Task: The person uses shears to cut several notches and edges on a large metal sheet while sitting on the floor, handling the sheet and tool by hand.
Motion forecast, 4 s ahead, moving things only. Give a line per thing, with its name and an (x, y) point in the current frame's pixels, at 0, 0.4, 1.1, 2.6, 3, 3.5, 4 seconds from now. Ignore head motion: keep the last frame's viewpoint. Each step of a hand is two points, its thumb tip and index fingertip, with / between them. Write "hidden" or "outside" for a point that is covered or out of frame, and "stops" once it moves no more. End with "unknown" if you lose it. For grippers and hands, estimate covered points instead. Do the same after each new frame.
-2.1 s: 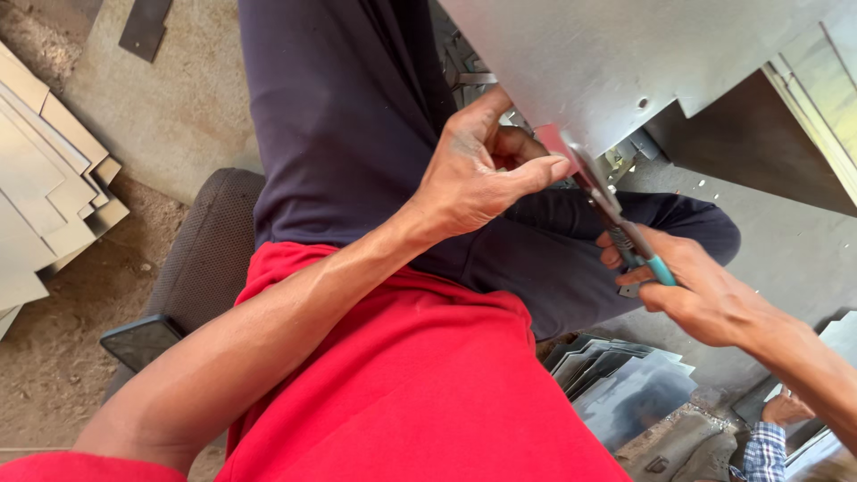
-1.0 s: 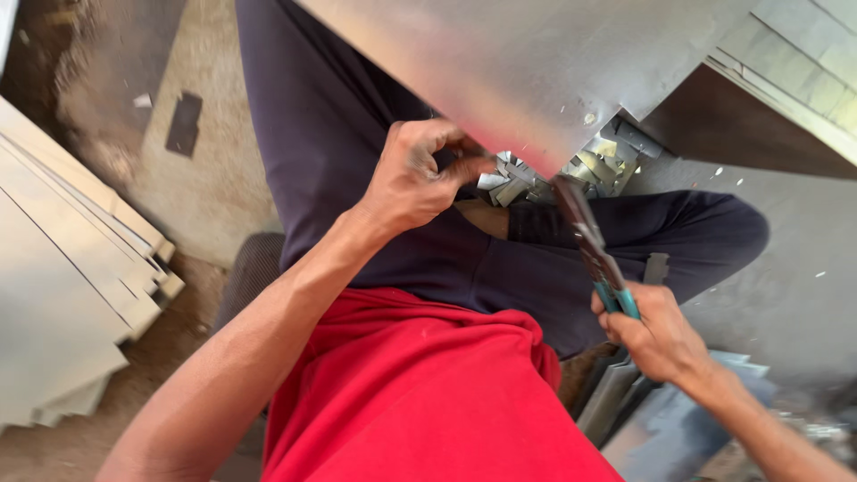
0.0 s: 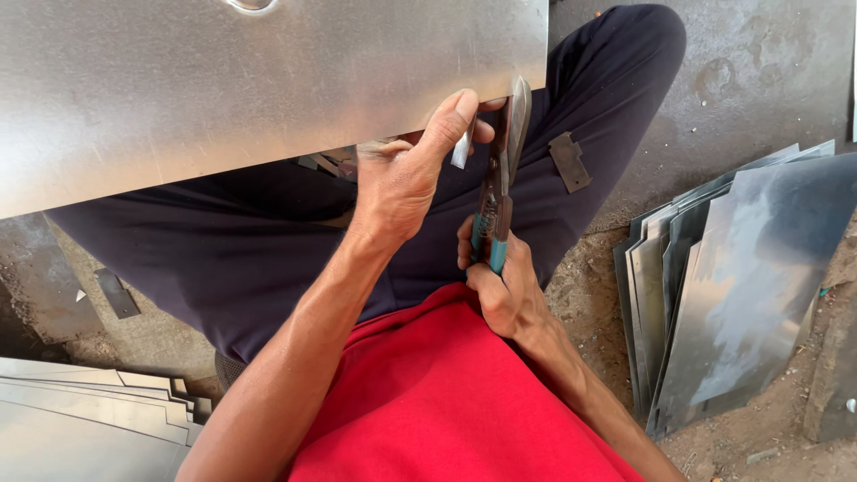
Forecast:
teal-handled metal shears: (499, 185) (511, 205) (511, 238) (452, 167) (489, 216) (473, 199) (538, 226)
large metal sheet: (268, 80) (257, 77) (245, 82) (208, 79) (242, 58) (236, 69) (186, 72)
thin metal strip: (462, 147) (453, 132) (423, 206) stops
left hand: (463, 108)/(479, 100) (477, 128)/(458, 118) (193, 155)/(187, 143) (409, 91)/(426, 85) (459, 71)/(460, 88) (197, 222)/(190, 178) (51, 253)/(77, 263)
right hand: (481, 275)/(464, 245) (513, 286)/(492, 276) (525, 287)/(504, 269) (433, 223)/(422, 229) (496, 284)/(485, 280) (492, 265)/(480, 259) (520, 274)/(507, 258)

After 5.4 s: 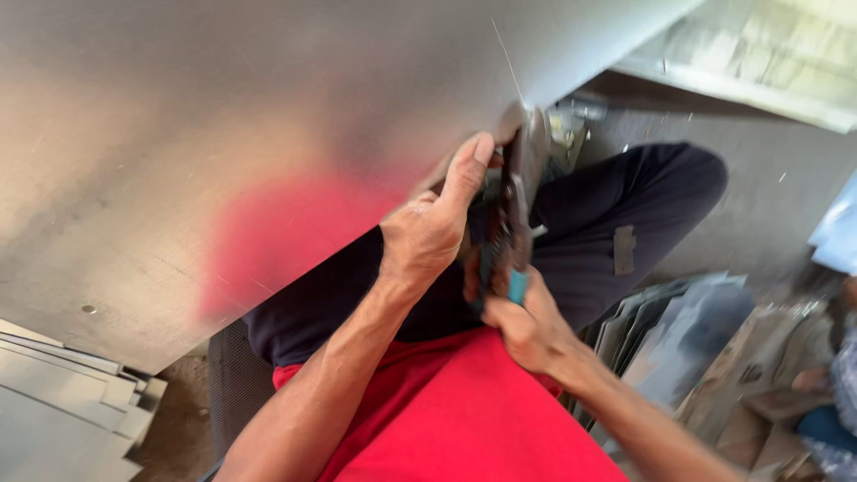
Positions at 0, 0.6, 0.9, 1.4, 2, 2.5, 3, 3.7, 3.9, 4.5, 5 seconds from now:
teal-handled metal shears: (513, 214) (567, 171) (545, 346) (575, 348) (575, 348) (575, 348) (575, 348) (575, 348) (547, 341) (602, 365) (641, 260)
large metal sheet: (268, 134) (252, 111) (282, 112) (278, 104) (266, 86) (464, 54) (439, 26) (423, 35) (425, 49) (537, 76) (573, 93)
small dark metal template: (624, 250) (624, 250) (624, 250) (624, 250) (631, 246) (720, 172) hidden hidden hidden hidden hidden
left hand: (482, 167)/(486, 142) (451, 123)/(460, 117) (519, 137)/(510, 135) (484, 227)/(457, 191) (232, 266)/(218, 246) (533, 211)/(528, 228) (520, 195)/(515, 218) (526, 173)/(505, 217) (523, 196)/(512, 219) (630, 195)/(616, 195) (638, 196)/(626, 188)
right hand: (490, 305)/(470, 287) (599, 217)/(608, 213) (555, 380)/(558, 361) (553, 256)/(546, 238) (612, 243)/(634, 231) (673, 166)/(688, 155) (669, 223)/(661, 211) (571, 244)/(572, 223) (548, 312)/(531, 290) (581, 369)/(570, 362) (596, 339)/(568, 301)

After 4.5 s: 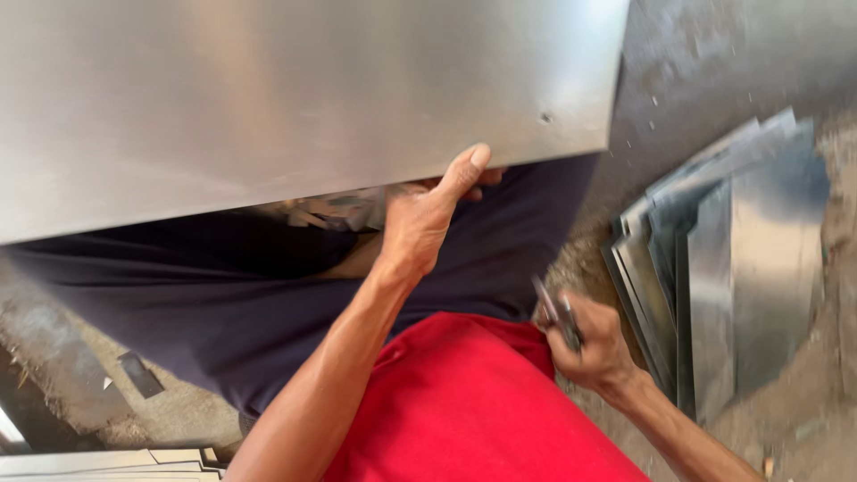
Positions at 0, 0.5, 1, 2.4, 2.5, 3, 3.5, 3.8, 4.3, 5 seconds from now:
teal-handled metal shears: (558, 316) (538, 201) (530, 237) (319, 257) (311, 257) (316, 228) (352, 228) (443, 216) (303, 230) (301, 197)
large metal sheet: (308, 94) (355, 88) (338, 93) (151, 163) (158, 152) (128, 121) (141, 98) (91, 149) (53, 212) (92, 180)
rectangular metal offcut: hidden hidden hidden (191, 254) (199, 248) (225, 238) (186, 246) hidden hidden hidden
left hand: (479, 149)/(484, 148) (501, 140)/(496, 134) (502, 139)/(499, 148) (206, 275)/(220, 270) (218, 274)/(230, 273) (250, 268)/(255, 271) (209, 263)/(160, 256) (238, 279)/(209, 252) (87, 337)/(96, 304) (14, 295)/(76, 293)
right hand: (553, 323)/(544, 318) (535, 296)/(503, 265) (521, 312)/(506, 308) (382, 301)/(369, 290) (380, 300)/(364, 287) (386, 268)/(387, 257) (433, 268)/(432, 261) (484, 251)/(477, 253) (383, 263)/(354, 249) (383, 211)/(374, 201)

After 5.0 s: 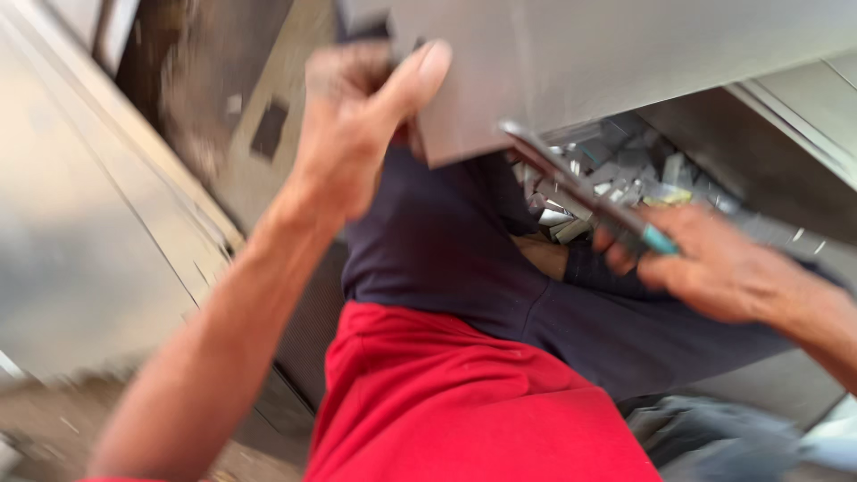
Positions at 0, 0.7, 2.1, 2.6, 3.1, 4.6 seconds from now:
teal-handled metal shears: (589, 198) (774, 361) (617, 294) (609, 238) (610, 223) (640, 228)
large metal sheet: (589, 60) (765, 183) (597, 110) (568, 104) (565, 114) (582, 136)
left hand: (440, 60)/(443, 99) (776, 293)/(764, 286) (515, 199)/(494, 172) (516, 194)/(515, 191) (513, 176)/(521, 166) (547, 178)/(550, 168)
right hand: (631, 269)/(608, 248) (637, 395)/(635, 335) (616, 351)/(602, 330) (643, 315)/(610, 271) (646, 294)/(624, 274) (680, 287)/(667, 281)

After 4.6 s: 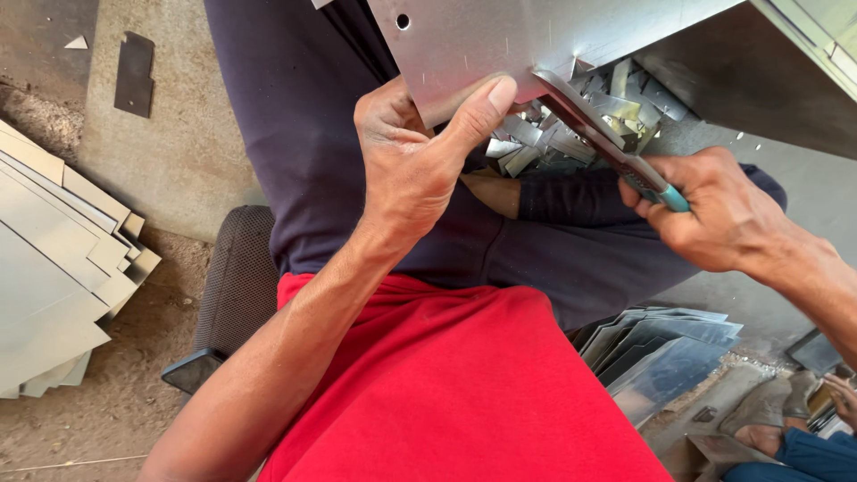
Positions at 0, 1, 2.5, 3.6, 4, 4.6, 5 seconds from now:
teal-handled metal shears: (609, 145) (509, 201) hidden (773, 380) stops
large metal sheet: (536, 33) (545, 35) outside hidden hidden hidden hidden
left hand: (500, 95)/(502, 82) (456, 112)/(457, 87) (502, 143)/(503, 122) outside/(522, 21) outside/(461, 41) (743, 118)/(664, 78) (762, 42)/(796, 148)
right hand: (650, 204)/(636, 200) (519, 276)/(495, 240) (741, 239)/(727, 232) (847, 122)/outside outside outside (605, 161)/(616, 145)

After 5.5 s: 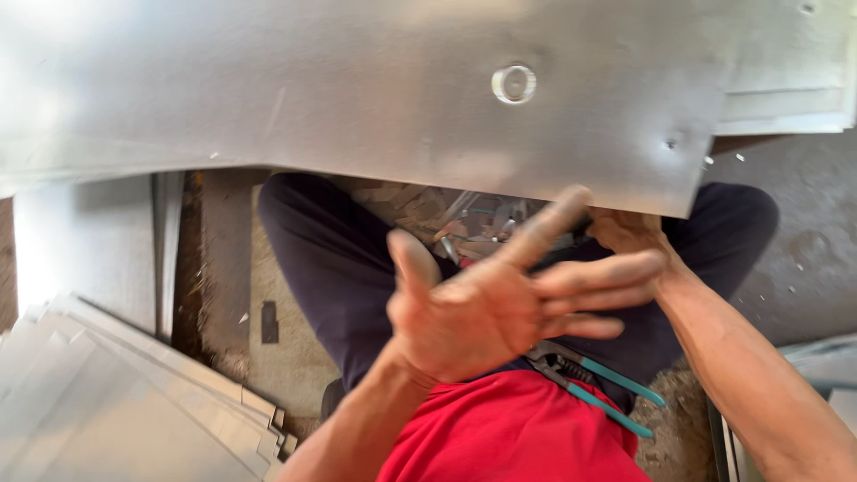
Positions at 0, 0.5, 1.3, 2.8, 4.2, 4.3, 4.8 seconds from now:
teal-handled metal shears: (578, 375) (578, 375) (578, 375) (578, 375) (571, 353) (591, 365) (503, 302)
large metal sheet: (362, 87) (405, 87) (432, 146) (430, 178) (438, 197) (430, 198) (399, 202)
small dark metal template: hidden (636, 268) (522, 267) hidden (694, 284) stops
left hand: (416, 249)/(582, 190) (505, 198)/(596, 131) (545, 226)/(635, 181) (562, 230)/(635, 191) (326, 275)/(329, 274) (340, 298)/(337, 283) (343, 319)/(358, 294)
right hand: (580, 191)/(575, 164) (651, 263)/(652, 247) (593, 242)/(602, 235) (647, 241)/(648, 247) (614, 412)/(631, 401) (615, 413)/(603, 401) (533, 370)/(502, 335)

